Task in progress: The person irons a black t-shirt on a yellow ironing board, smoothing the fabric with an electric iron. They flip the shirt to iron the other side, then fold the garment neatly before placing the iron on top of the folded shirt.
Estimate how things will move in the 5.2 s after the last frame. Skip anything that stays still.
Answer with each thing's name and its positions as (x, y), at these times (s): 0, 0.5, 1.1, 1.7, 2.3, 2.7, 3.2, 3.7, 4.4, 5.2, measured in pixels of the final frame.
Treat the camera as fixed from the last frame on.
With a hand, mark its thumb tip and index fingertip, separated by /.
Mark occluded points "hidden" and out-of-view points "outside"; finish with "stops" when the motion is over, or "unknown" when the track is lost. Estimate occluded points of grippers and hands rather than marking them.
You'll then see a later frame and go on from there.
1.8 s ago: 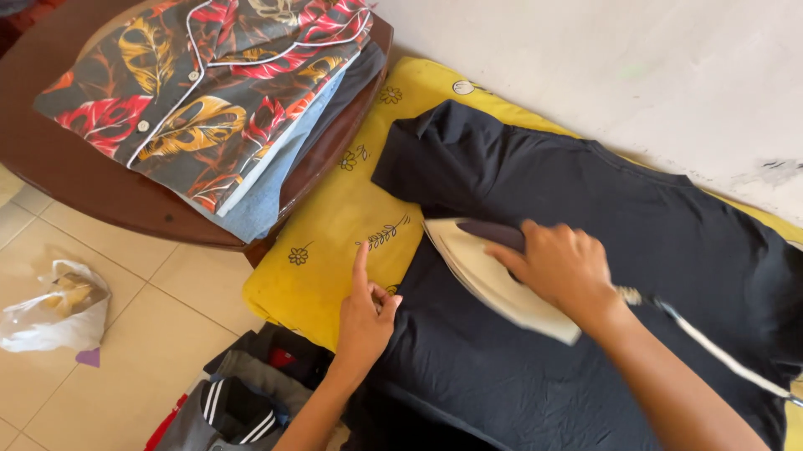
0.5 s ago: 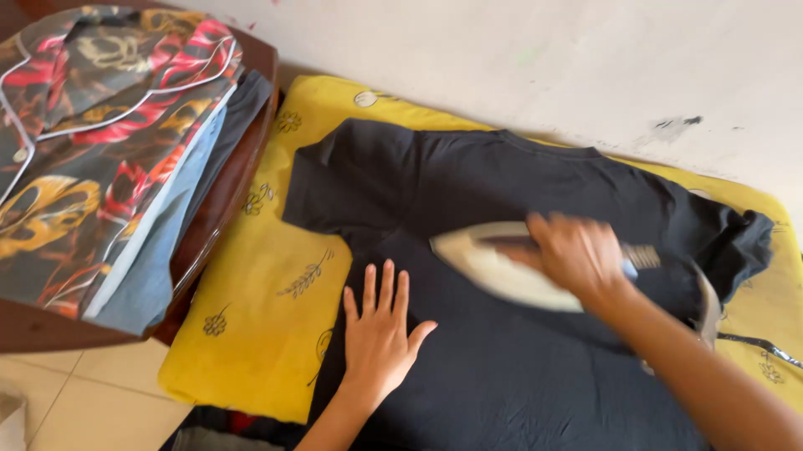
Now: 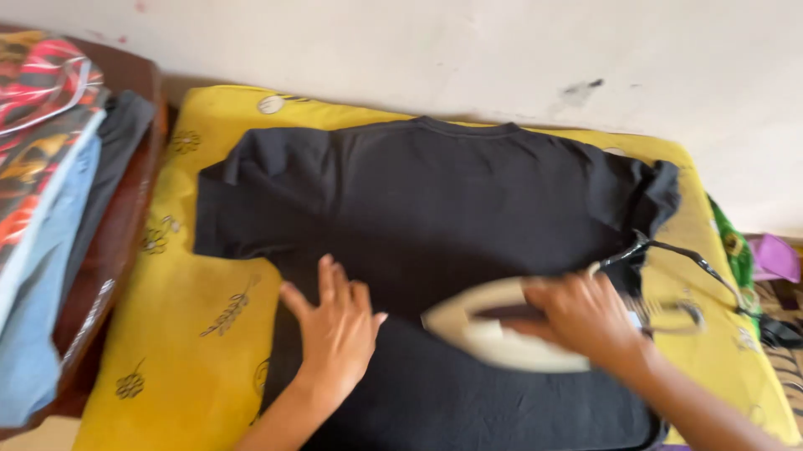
black t-shirt: (452, 257) (470, 292) (479, 302) (429, 258) (492, 296) (454, 300) (458, 296) (457, 292) (455, 295) (494, 227)
cream and purple electric iron: (521, 326) (604, 205) (642, 355) (601, 433) (603, 328) (540, 295) (550, 397) (416, 373) (706, 318) (705, 302)
left hand: (391, 314)/(362, 273) (530, 162)/(522, 141) (526, 168)/(523, 146) (642, 253)/(659, 261) (595, 197)/(598, 177) (278, 376)/(252, 392) (245, 387)/(233, 399) (243, 382)/(231, 399) (257, 265)/(244, 255) (263, 47)/(227, 22)
right hand: (503, 317)/(539, 298) (598, 167)/(638, 172) (651, 328)/(693, 337) (617, 444)/(663, 441) (628, 321)/(657, 307) (551, 291)/(587, 280) (554, 427)/(589, 407) (434, 409)/(462, 380) (718, 267)/(776, 290) (753, 81)/(773, 73)

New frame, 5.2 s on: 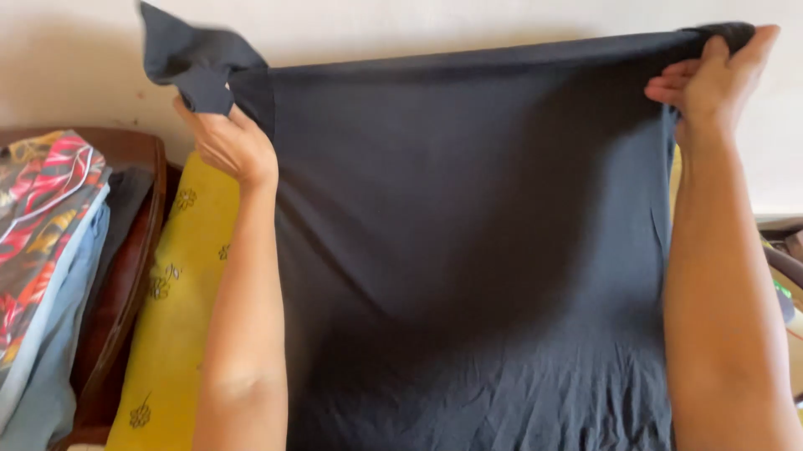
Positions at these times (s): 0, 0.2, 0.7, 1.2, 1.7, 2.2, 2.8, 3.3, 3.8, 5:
black t-shirt: (470, 238) (454, 206) (432, 220) (453, 269) (449, 276) (456, 280) (446, 291) (452, 282) (457, 289) (469, 263)
cream and purple electric iron: (794, 338) (794, 338) (794, 338) (794, 338) (794, 338) (794, 338) (648, 275) (577, 235) (613, 286) (410, 386)
left hand: (229, 108)/(193, 95) (242, 86)/(217, 75) (274, 103)/(235, 102) (296, 379)/(263, 352) (291, 387)/(262, 354) (513, 445)/(520, 375) outside/(705, 399) outside/(723, 415) unknown
right hand: (716, 53)/(738, 40) (671, 42)/(699, 31) (606, 100)/(620, 95) (644, 337)/(664, 342) (652, 355)/(679, 341) (666, 369)/(682, 359) (620, 254)/(679, 250) (560, 224)/(604, 203) (598, 275)/(648, 262) (410, 384)/(449, 352)

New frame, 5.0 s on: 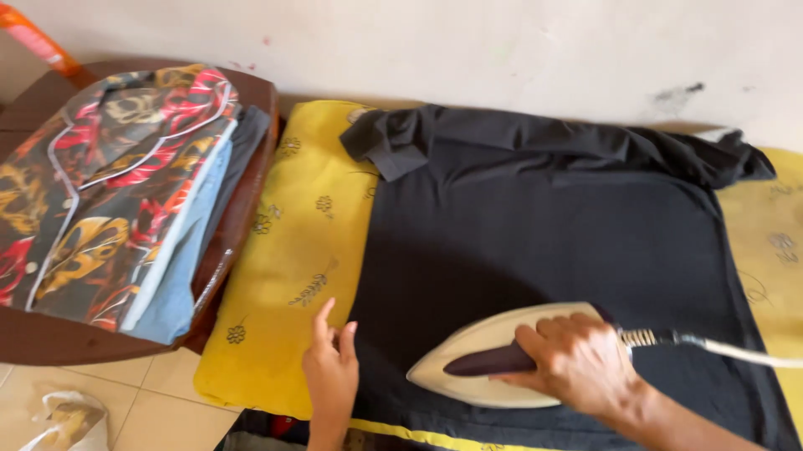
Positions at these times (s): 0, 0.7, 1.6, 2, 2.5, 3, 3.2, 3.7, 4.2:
black t-shirt: (552, 257) (528, 244) (507, 243) (526, 259) (537, 264) (535, 265) (533, 259) (518, 270) (510, 273)
cream and purple electric iron: (508, 361) (507, 362) (406, 376) (447, 380) (575, 416) (562, 388) (497, 360) (644, 373) outside
left hand: (352, 322)/(334, 300) (353, 353)/(308, 316) (297, 409)/(242, 365) (336, 403)/(323, 375) (414, 382)/(389, 335) (353, 357)/(334, 374) (347, 358)/(323, 371) (344, 355)/(319, 369) (339, 353)/(315, 366)
right hand: (492, 362)/(536, 339) (483, 331)/(518, 322) (370, 400)/(396, 376) (439, 378)/(449, 353) (568, 445)/(611, 415) (562, 405)/(602, 378) (490, 404)/(525, 367) (644, 392)/(694, 374) outside

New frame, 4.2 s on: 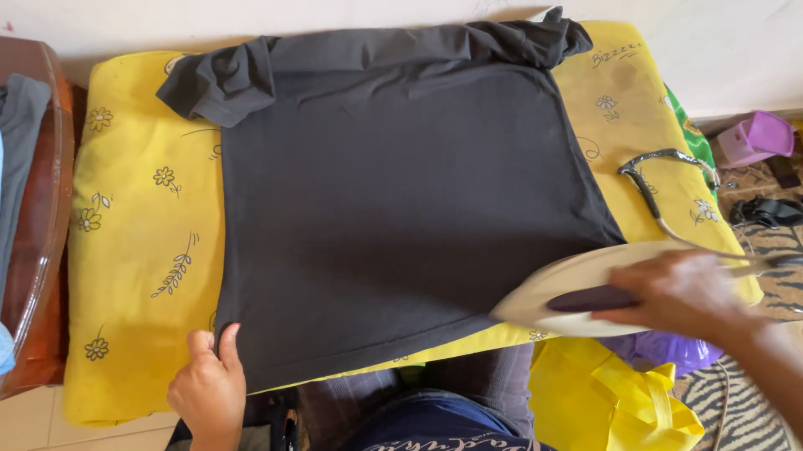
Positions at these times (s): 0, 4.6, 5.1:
black t-shirt: (395, 200) (354, 172) outside
cream and purple electric iron: (596, 294) hidden (666, 77)

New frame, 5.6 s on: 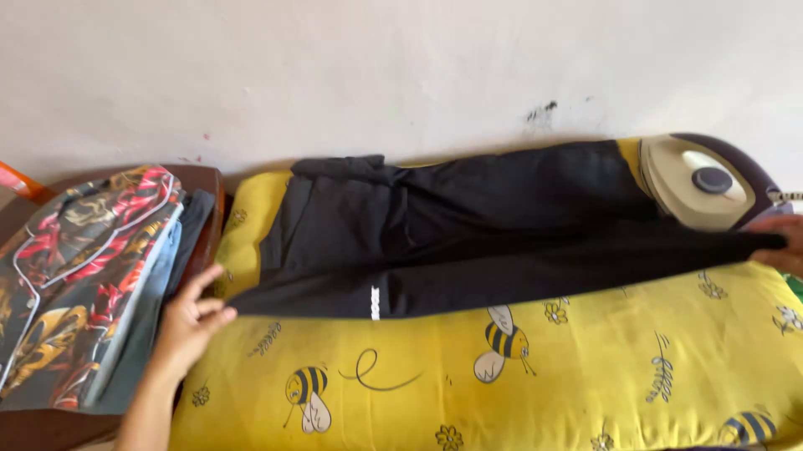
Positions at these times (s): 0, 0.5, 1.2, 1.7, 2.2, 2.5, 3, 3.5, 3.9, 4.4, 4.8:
black t-shirt: (470, 238) (476, 260) (471, 296) (465, 298) (461, 292) (459, 293) (425, 268) (404, 253) (470, 248) (470, 254) (452, 275)
left hand: (231, 312)/(218, 265) (239, 375)/(227, 330) (239, 388)/(249, 353) (408, 301)/(394, 299) (477, 382)/(470, 329) (365, 409)/(354, 365) (226, 423)/(215, 411) (227, 402)/(218, 419) (342, 344)/(327, 331) (290, 315)/(315, 304) (256, 322)/(265, 318)
right hand: (741, 272)/(745, 243) (756, 318)/(762, 298) (747, 318)/(738, 303) (698, 263)/(700, 265) (617, 333)/(633, 290) (627, 306)/(649, 274) (299, 238)/(311, 225) (286, 226)/(299, 221) (330, 235)/(345, 232) (319, 262)/(311, 248) (382, 359)/(386, 347)

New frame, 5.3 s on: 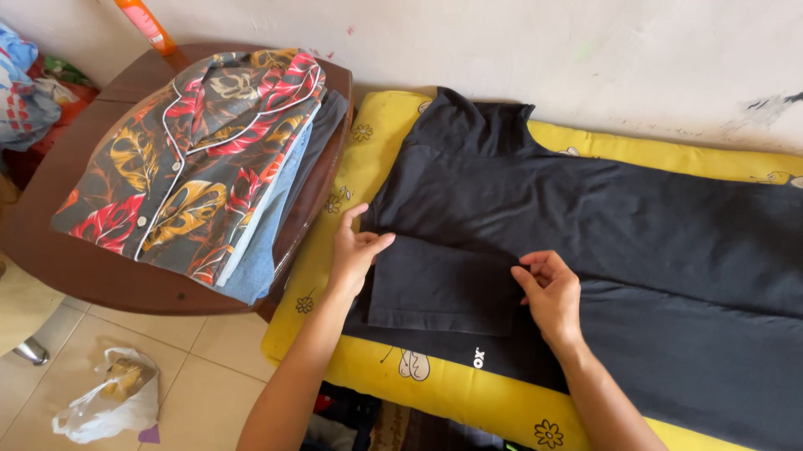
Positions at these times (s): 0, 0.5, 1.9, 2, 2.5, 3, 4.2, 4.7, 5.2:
black t-shirt: (602, 269) (598, 268) (584, 267) (588, 264) (590, 265) (566, 264) (581, 258) (583, 262) (584, 234)
cream and purple electric iron: outside outside outside outside outside (675, 300) (709, 345) (698, 345) (638, 291)
left hand: (390, 233)/(365, 209) (500, 375)/(508, 317) (544, 268)/(531, 267) (545, 267)/(531, 268) (538, 266)/(531, 267) (532, 261)/(528, 263) (531, 259)/(532, 254) (525, 253)/(536, 253) (543, 234)/(547, 222)
right hand: (517, 267)/(524, 262) (536, 362)/(559, 310) outside outside outside (665, 292)/(716, 281) outside (702, 353)/(686, 308) (573, 288)/(605, 269)

